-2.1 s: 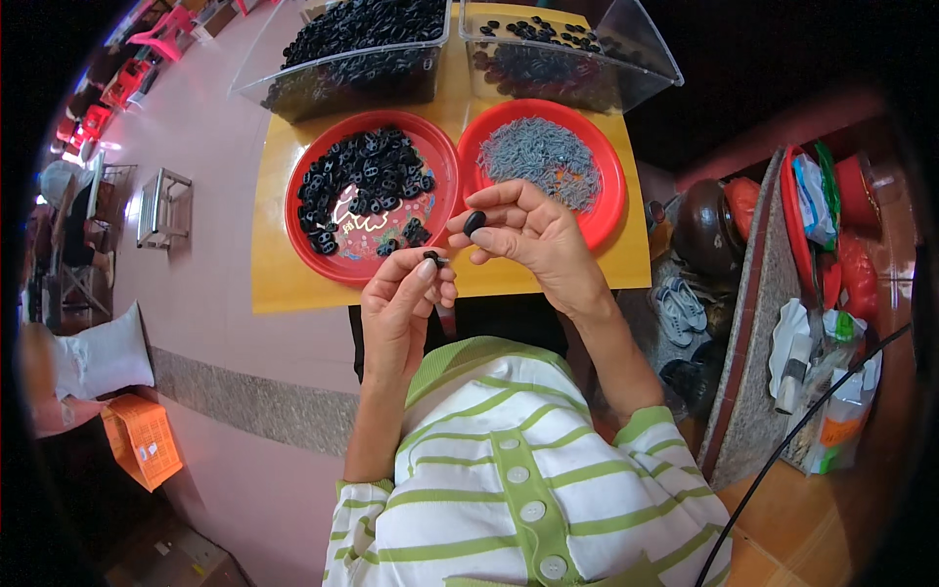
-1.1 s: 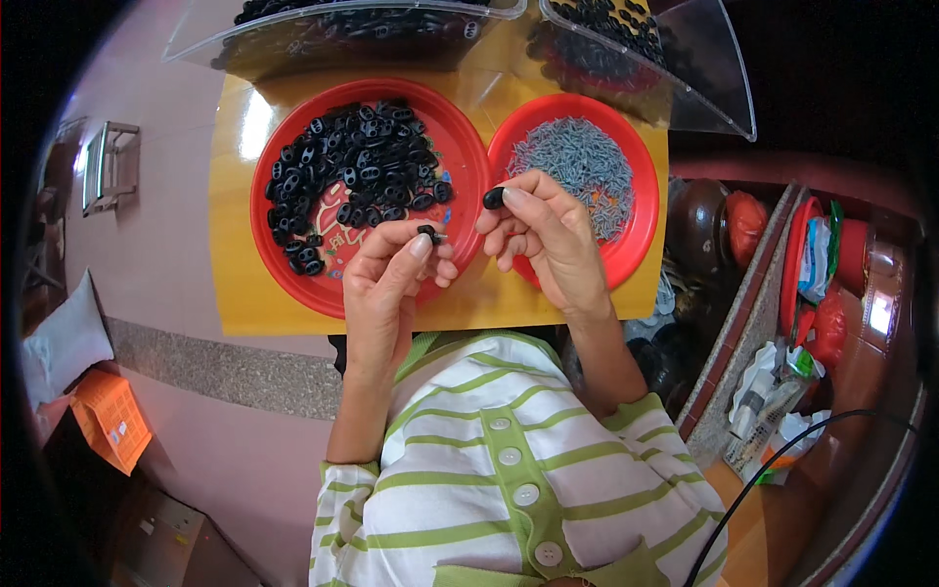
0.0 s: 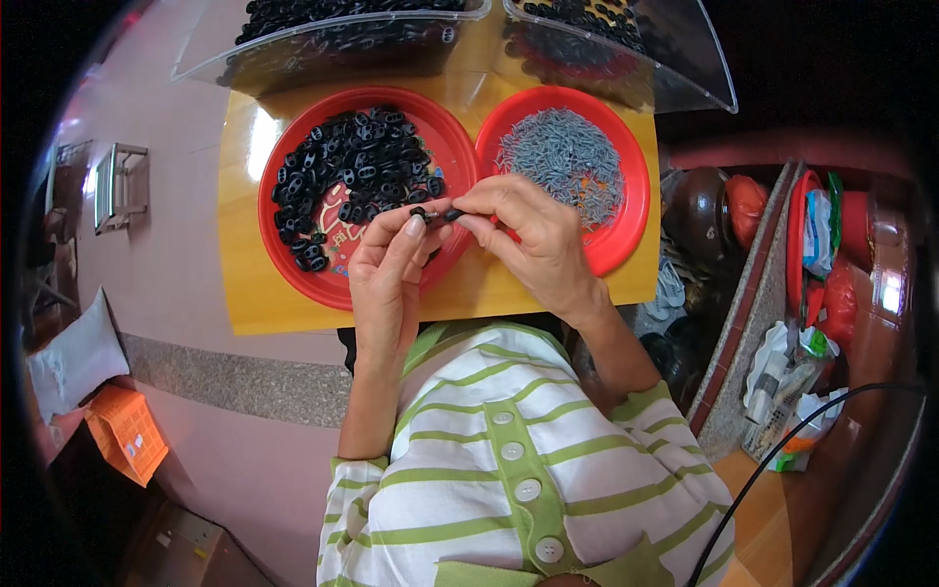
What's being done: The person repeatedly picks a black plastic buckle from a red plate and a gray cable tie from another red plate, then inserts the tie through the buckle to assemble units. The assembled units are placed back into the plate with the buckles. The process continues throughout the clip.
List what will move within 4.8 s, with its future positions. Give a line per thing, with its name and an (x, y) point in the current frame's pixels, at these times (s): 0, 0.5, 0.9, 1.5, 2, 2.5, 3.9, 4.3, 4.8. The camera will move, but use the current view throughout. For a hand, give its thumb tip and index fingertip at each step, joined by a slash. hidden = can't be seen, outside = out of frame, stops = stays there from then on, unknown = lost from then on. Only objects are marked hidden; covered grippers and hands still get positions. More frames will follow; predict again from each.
black plastic buckle piece: (420, 214) (436, 220) (431, 221) (441, 219) (448, 214) (453, 216) (457, 214) (461, 236) (487, 177)
black plastic buckle piece: (453, 214) (462, 207) (455, 212) (453, 213) (459, 208) (460, 212) (464, 218) (465, 236) (489, 178)
left hand: (414, 222)/(421, 207) (429, 229)/(437, 220) (428, 229)/(434, 219) (438, 232)/(445, 220) (442, 225)/(452, 215) (447, 226)/(455, 218) (443, 222)/(447, 215) (452, 248)/(448, 218) (401, 232)/(401, 199)
right hand: (476, 215)/(468, 198) (480, 210)/(467, 194) (472, 219)/(462, 197) (472, 221)/(461, 203) (474, 214)/(463, 201) (475, 221)/(468, 208) (472, 237)/(476, 208) (476, 255)/(475, 224) (507, 186)/(511, 163)

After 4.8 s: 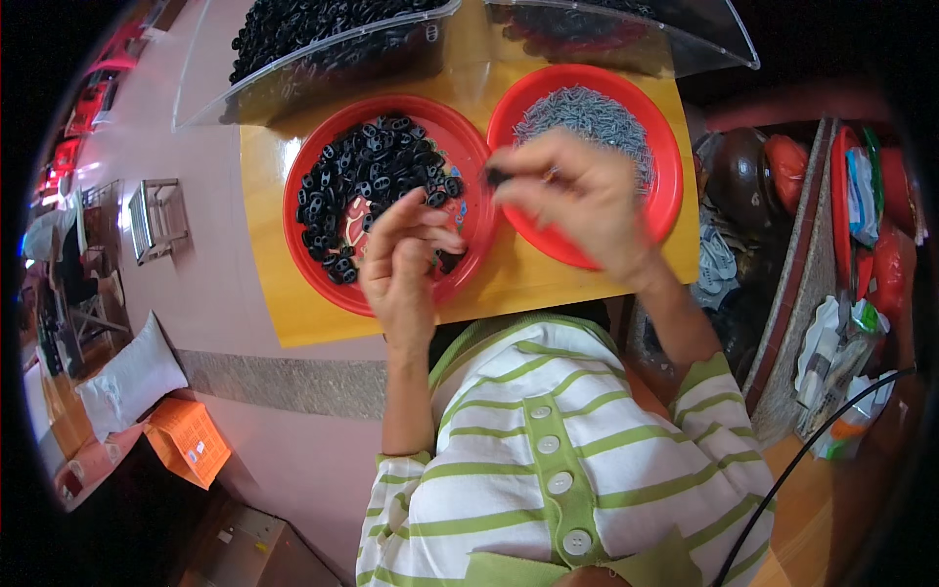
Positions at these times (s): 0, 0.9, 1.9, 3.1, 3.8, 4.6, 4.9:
small gray tie pin: hidden (594, 233) (506, 237) (471, 246) (476, 242) (481, 238) (486, 243)
left hand: (421, 239)/(417, 206) (444, 243)/(435, 237) (464, 259)/(475, 246) (466, 253)/(473, 245) (460, 245)/(469, 233) (458, 246)/(473, 238) (469, 250)/(483, 243)
right hand: (518, 183)/(519, 157) (611, 228)/(614, 221) (523, 241)/(515, 225) (480, 254)/(487, 239) (490, 230)/(486, 224) (495, 237)/(489, 227) (497, 244)/(494, 237)

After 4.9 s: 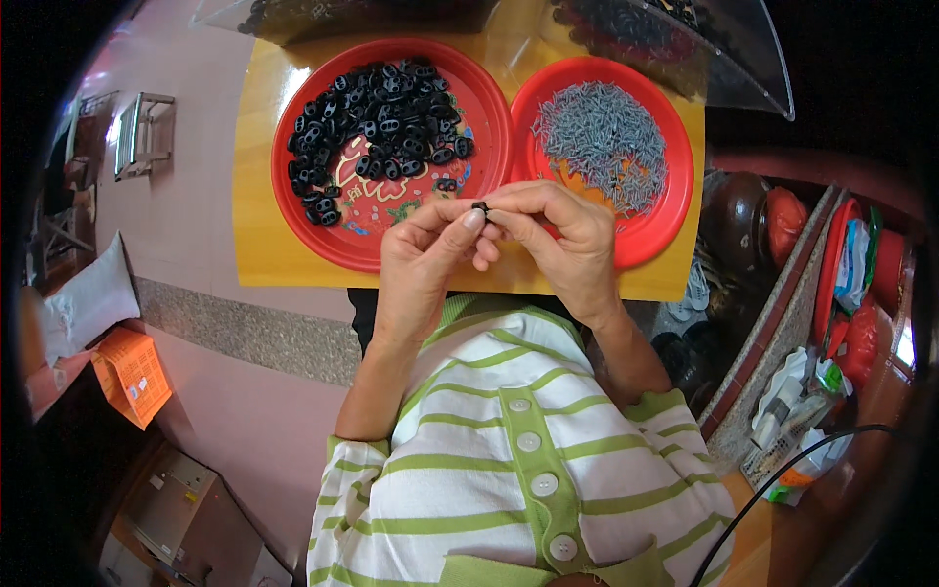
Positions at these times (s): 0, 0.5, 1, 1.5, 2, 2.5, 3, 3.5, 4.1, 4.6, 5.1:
black plastic buckle piece: (480, 208) (464, 211) (472, 215) (436, 191) (418, 175) (444, 182) (447, 183) (454, 187) (464, 187) stops
black plastic buckle piece: hidden hidden hidden (452, 136) (465, 161) (479, 170) (482, 180) (476, 180) stops
small gray tie pin: (489, 210) (476, 213) (485, 216) (451, 189) (432, 179) (460, 182) hidden hidden hidden hidden hidden
left hand: (469, 213)/(485, 209) (452, 214)/(466, 208) (464, 217)/(476, 213) (428, 197)/(441, 189) (410, 184)/(420, 172) (437, 190)/(446, 169) (440, 189)/(447, 182) (448, 193)/(456, 187) (456, 196)/(468, 190) (449, 191)/(461, 189) (441, 186)/(448, 167)
right hand: (501, 214)/(500, 205) (481, 166)/(484, 146) (452, 165)/(452, 145) (463, 138)/(456, 137) (475, 176)/(466, 154) (485, 180)/(477, 157) (494, 187)/(485, 158) (492, 192)/(483, 167) (494, 195)/(484, 171) (478, 203)/(474, 170) (477, 208)/(483, 171)

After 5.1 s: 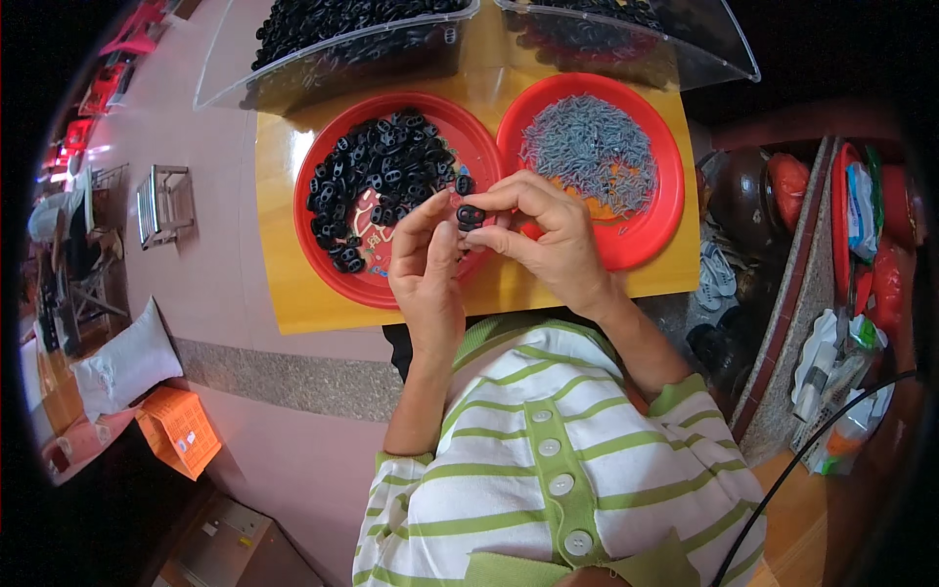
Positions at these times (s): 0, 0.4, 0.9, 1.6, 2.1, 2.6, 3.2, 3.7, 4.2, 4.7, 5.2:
black plastic buckle piece: (468, 219) (487, 244) (488, 224) hidden hidden hidden hidden hidden hidden hidden hidden
black plastic buckle piece: (471, 216) (489, 242) (490, 222) hidden hidden hidden hidden hidden hidden hidden hidden
black plastic buckle piece: hidden hidden hidden hidden (484, 194) (484, 194) (472, 200) (503, 229) (475, 243) (461, 247) (470, 254)
small gray tie pin: hidden hidden hidden hidden hidden (541, 200) (539, 197) (541, 212) (493, 232) (470, 233) hidden
left hand: (444, 224)/(447, 206) (480, 253)/(476, 235) (476, 230)/(472, 211) (466, 196)/(459, 184) (446, 213)/(442, 197) (452, 202)/(453, 181) (479, 203)/(475, 191) (495, 235)/(497, 216) (471, 251)/(475, 235) (455, 256)/(470, 239) (467, 260)/(479, 249)
right hand: (479, 238)/(477, 204) (496, 257)/(489, 233) (503, 224)/(499, 208) (565, 130)/(561, 114) (508, 189)/(507, 177) (557, 206)/(558, 196) (556, 200)/(561, 195) (555, 218)/(546, 207) (510, 233)/(500, 221) (488, 234)/(477, 223) (488, 247)/(478, 240)

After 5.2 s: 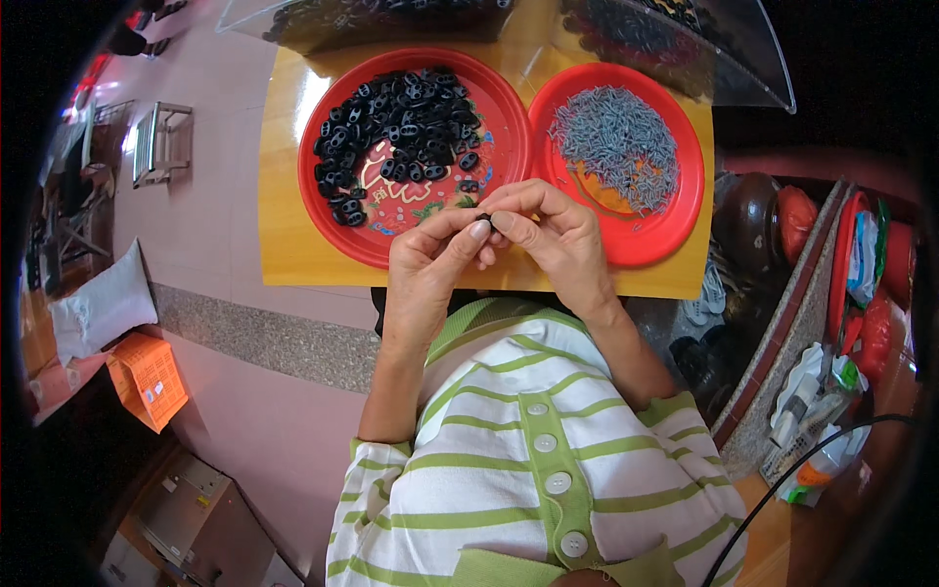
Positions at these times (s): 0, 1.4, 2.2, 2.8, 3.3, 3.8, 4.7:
black plastic buckle piece: (486, 222) (485, 237) (464, 205) (479, 198) stops
black plastic buckle piece: hidden (466, 162) (483, 177) (494, 178) (497, 186) (491, 190) (488, 197)
small gray tie pin: hidden (498, 234) (477, 203) hidden hidden hidden hidden
left hand: (481, 228)/(495, 219) (478, 238)/(495, 235) (455, 209)/(473, 200) (472, 203)/(486, 197) (478, 210)/(490, 193) (474, 212)/(484, 199) (470, 205)/(486, 201)
right hand: (507, 217)/(497, 208) (479, 169)/(473, 153) (500, 170)/(482, 163) (513, 181)/(497, 163) (517, 191)/(506, 173) (512, 195)/(502, 180) (502, 213)/(501, 188)

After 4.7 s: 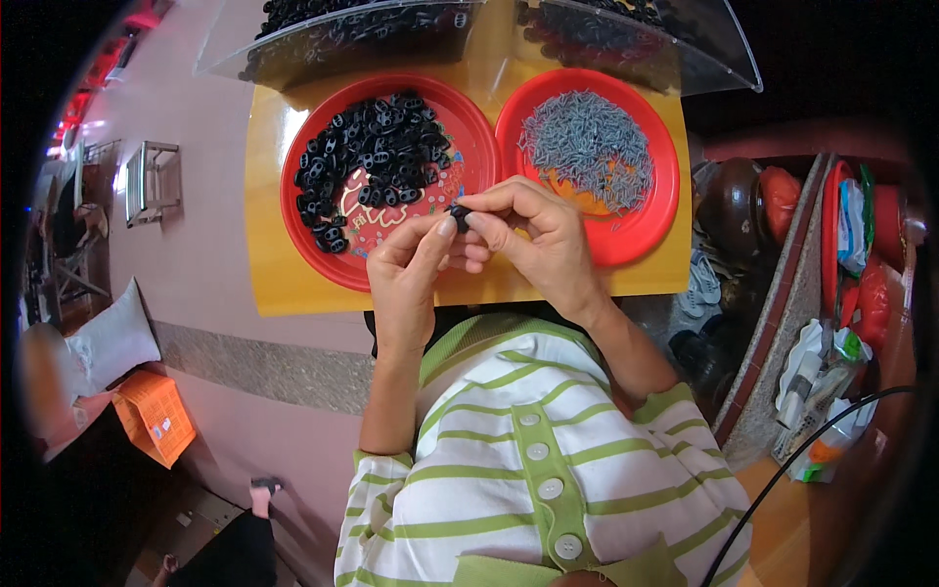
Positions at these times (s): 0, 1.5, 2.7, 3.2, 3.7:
black plastic buckle piece: (456, 219) (491, 269) hidden hidden hidden
black plastic buckle piece: (461, 214) (493, 267) hidden hidden hidden
left hand: (444, 223)/(460, 218) (484, 280)/(484, 258) unknown
right hand: (476, 228)/(472, 204) (490, 288)/(487, 255) unknown

